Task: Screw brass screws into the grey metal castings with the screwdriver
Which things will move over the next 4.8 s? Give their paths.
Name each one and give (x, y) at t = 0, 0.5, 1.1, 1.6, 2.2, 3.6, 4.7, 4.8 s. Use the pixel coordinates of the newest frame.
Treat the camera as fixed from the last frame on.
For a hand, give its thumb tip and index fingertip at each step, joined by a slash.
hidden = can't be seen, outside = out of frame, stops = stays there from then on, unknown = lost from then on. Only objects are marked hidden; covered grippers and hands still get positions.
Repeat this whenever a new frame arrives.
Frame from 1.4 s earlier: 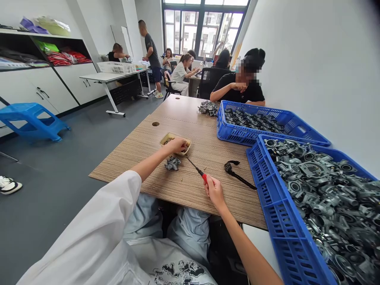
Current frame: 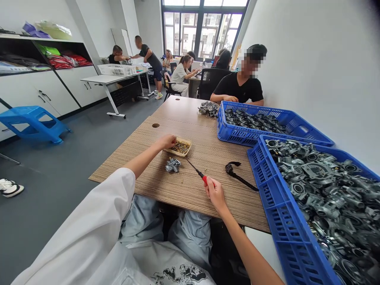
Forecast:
red-handled screwdriver: (201, 174) (201, 174) (217, 176) (218, 173) (217, 174) (215, 174) stops
left hand: (172, 145)/(174, 146) (174, 145)/(175, 145) (201, 171)/(202, 171) (206, 176)/(207, 178) (206, 176)/(208, 175) (200, 177)/(202, 177) (174, 165)/(174, 165) (173, 165)/(173, 164)
right hand: (207, 177)/(205, 188) (207, 176)/(206, 188) (210, 180)/(210, 179) (210, 174)/(208, 175) (210, 175)/(207, 177) stops

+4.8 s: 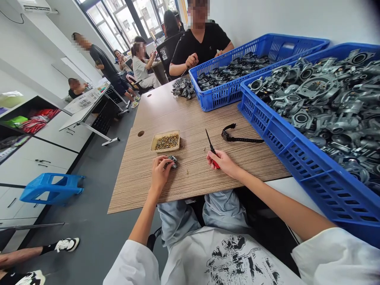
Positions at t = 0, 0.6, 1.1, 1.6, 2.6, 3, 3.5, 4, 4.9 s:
red-handled screwdriver: (212, 150) (212, 148) (199, 156) (197, 164) stops
right hand: (208, 152)/(208, 159) (209, 151)/(208, 157) (203, 159)/(205, 159) (202, 168)/(201, 164) (201, 168)/(202, 164) (203, 162)/(208, 162) (202, 164)/(204, 165) (202, 164)/(206, 164) (203, 163)/(205, 160)

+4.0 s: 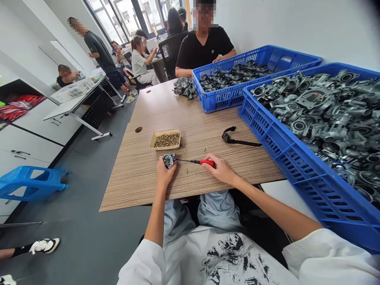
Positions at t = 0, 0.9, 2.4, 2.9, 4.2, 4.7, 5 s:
left hand: (175, 162)/(169, 161) (174, 163)/(169, 162) (175, 163)/(169, 162) (177, 182)/(173, 176) (211, 240)/(214, 243) unknown
right hand: (203, 164)/(206, 164) (204, 163)/(205, 160) (205, 161)/(209, 162) (206, 159)/(209, 161) stops

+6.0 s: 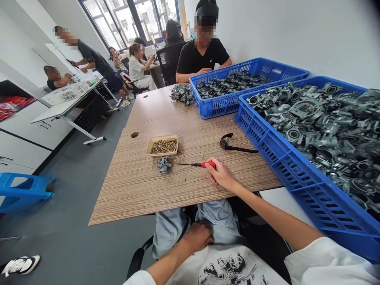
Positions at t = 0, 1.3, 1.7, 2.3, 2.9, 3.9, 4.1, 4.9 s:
grey metal casting: (164, 165) (167, 170) stops

